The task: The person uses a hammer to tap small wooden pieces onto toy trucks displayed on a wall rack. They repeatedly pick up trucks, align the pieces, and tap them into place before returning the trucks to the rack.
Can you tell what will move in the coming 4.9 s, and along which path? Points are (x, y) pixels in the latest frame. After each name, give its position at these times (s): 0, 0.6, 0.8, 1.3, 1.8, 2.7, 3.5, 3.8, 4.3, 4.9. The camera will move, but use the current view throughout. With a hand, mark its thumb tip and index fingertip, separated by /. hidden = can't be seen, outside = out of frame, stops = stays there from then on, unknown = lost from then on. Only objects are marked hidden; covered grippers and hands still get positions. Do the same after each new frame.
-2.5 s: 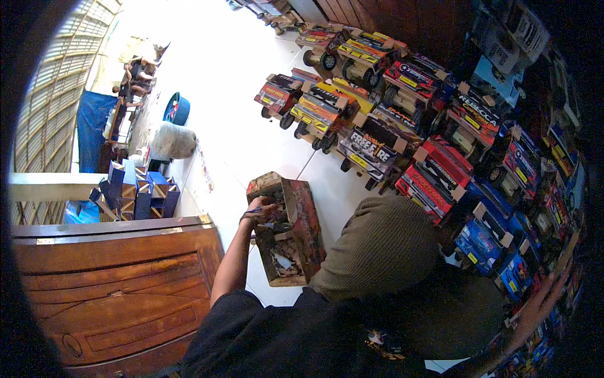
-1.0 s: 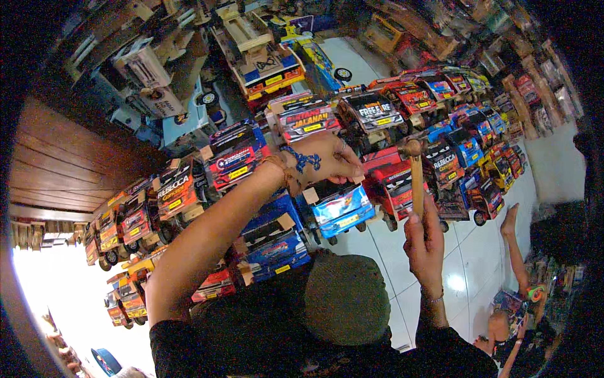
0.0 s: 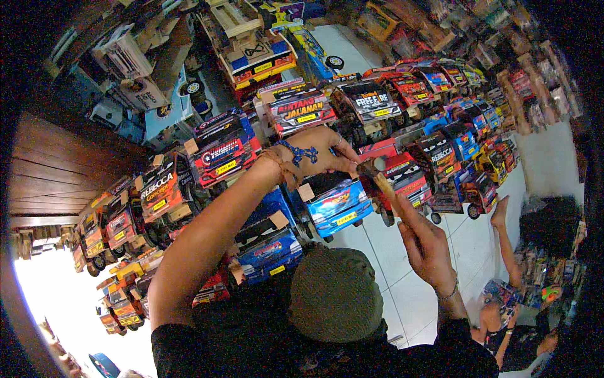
wooden-handled hammer: (387, 192) (394, 201) (392, 199) (379, 200) (416, 176) (406, 142) (405, 155) (393, 183) (370, 198) (440, 177)
small square wooden piece: hidden hidden hidden hidden hidden hidden (191, 367) (150, 357) (154, 276) (340, 95)
left hand: (358, 175)/(353, 165) (360, 173)/(356, 163) (360, 173)/(357, 163) (360, 171)/(356, 163) (364, 173)/(356, 147) (206, 361)/(206, 365) (188, 367)/(188, 372) (160, 362)/(150, 352) (150, 275)/(151, 268) (340, 97)/(330, 94)
right hand: (405, 227)/(404, 193) (400, 238)/(399, 205) (400, 240)/(402, 206) (398, 239)/(393, 202) (409, 223)/(424, 183) (405, 192)/(410, 162) (404, 198)/(415, 166) (391, 227)/(393, 185) (373, 246)/(380, 193) (431, 219)/(438, 187)

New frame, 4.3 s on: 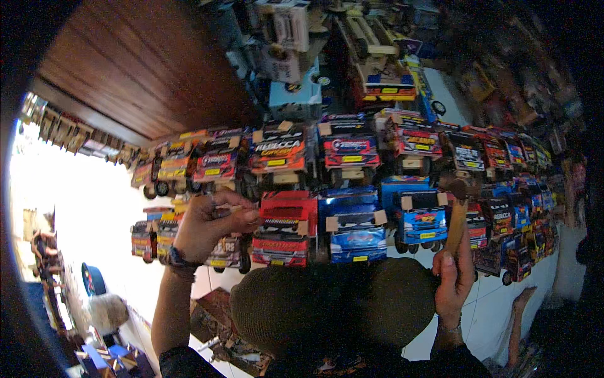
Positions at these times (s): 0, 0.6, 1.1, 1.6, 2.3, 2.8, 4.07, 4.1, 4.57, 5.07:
wooden-handled hammer: (457, 219) (500, 226) (505, 214) (489, 183) (480, 158) (482, 157) (480, 158) (480, 156) (494, 156) (482, 137)
small square wooden piece: (251, 216) (456, 138) stops
left hand: (249, 214)/(250, 209) (453, 140)/(444, 135) (453, 137)/(450, 136) (452, 137)/(448, 136) (454, 136)/(449, 136) (456, 136)/(451, 137) (455, 136)/(450, 136) (455, 136)/(449, 136) (449, 124)/(443, 123) (232, 274)/(239, 257)
right hand: (448, 255)/(463, 219) (485, 255)/(496, 234) (495, 242)/(504, 221) (489, 211)/(496, 189) (488, 197)/(491, 167) (486, 199)/(490, 167) (484, 198)/(489, 164) (484, 198)/(490, 163) (498, 189)/(506, 162) (472, 162)/(482, 148)

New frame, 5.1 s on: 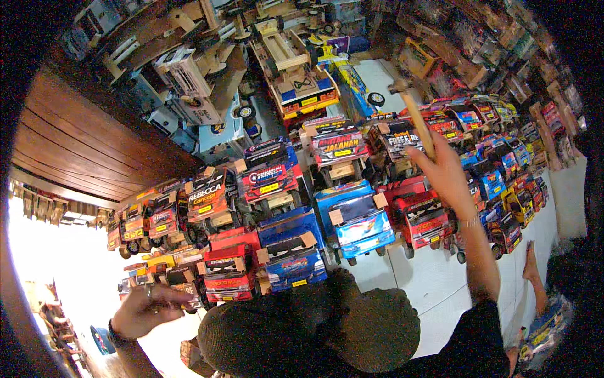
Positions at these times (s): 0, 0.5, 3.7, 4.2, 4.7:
wooden-handled hammer: (416, 117) (387, 109) hidden (434, 118) (452, 154)
small square wooden piece: hidden hidden hidden (145, 313) (201, 210)
left hand: (182, 316)/(187, 301) (184, 334)/(189, 320) (198, 373)/(199, 370) (143, 317)/(148, 310) (198, 211)/(203, 201)
right hand: (411, 149)/(420, 129) (385, 142)/(396, 132) unknown

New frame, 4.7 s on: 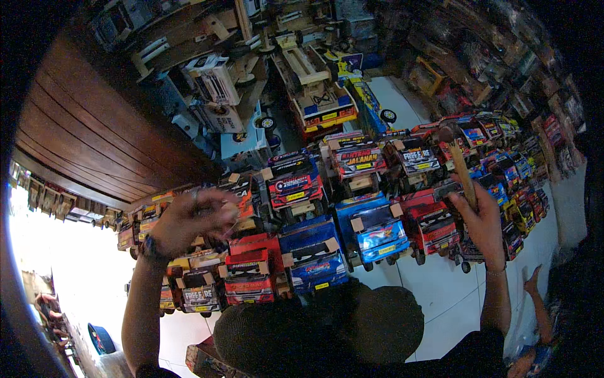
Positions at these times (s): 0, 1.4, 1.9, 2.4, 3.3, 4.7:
wooden-handled hammer: (461, 168) (397, 189) (370, 178) (338, 172) (330, 164) (330, 180)
small square wooden piece: (229, 214) (317, 165) stops
left hand: (228, 215)/(231, 205) (316, 163)/(318, 161) stops
right hand: (453, 195)/(453, 179) (396, 223)/(401, 206) (385, 209)/(389, 185) (362, 207)/(357, 174) (363, 208)/(346, 164) (367, 212)/(347, 181)

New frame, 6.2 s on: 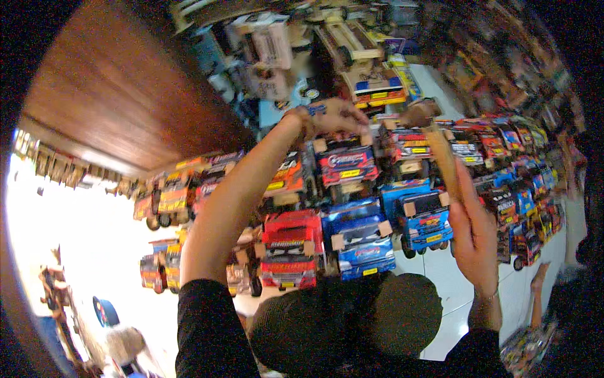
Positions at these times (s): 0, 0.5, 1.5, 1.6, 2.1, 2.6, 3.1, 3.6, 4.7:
wooden-handled hammer: (440, 151) (449, 190) (438, 179) (435, 169) (437, 173) (473, 166) (498, 214) (497, 216) (477, 165)
small square wooden piece: hidden hidden hidden hidden (220, 347) (191, 304) (375, 208) (433, 135) (421, 131)
left hand: (368, 132)/(366, 129) (236, 353)/(240, 349) (232, 336)/(223, 336) (235, 334)/(227, 332) (218, 347)/(215, 343) (188, 309)/(183, 298) (374, 211)/(376, 197) (434, 136)/(432, 133) (423, 130)/(418, 129)
right hand: (457, 201)/(459, 157) (441, 213)/(451, 173) (442, 218)/(447, 177) (439, 214)/(446, 174) (440, 212)/(445, 175) (456, 223)/(474, 184) (482, 247)/(499, 222) (485, 249)/(497, 226) (476, 201)/(488, 169)

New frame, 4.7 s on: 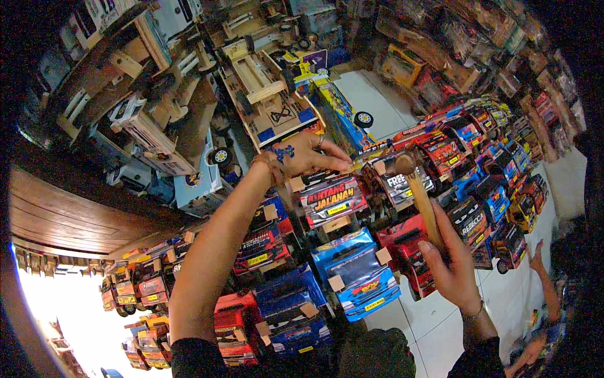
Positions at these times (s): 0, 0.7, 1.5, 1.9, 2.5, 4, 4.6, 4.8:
wooden-handled hammer: (422, 201) (393, 190) (370, 175) (370, 174) (430, 204) (396, 222) (423, 254) (462, 230)
small square wooden piece: hidden hidden hidden hidden hidden outside (169, 315) (308, 197)
left hand: (348, 169)/(345, 166) (348, 169)/(347, 164) (346, 167)/(348, 164) (346, 169)/(346, 162) (319, 160)/(314, 140) outside (178, 327)/(177, 303) (307, 217)/(309, 191)
right hand: (426, 247)/(438, 202) (412, 232)/(410, 193) (407, 222)/(393, 181) (403, 229)/(387, 186) (425, 262)/(439, 213) (397, 265)/(402, 222) (420, 305)/(428, 259) (455, 278)/(462, 239)

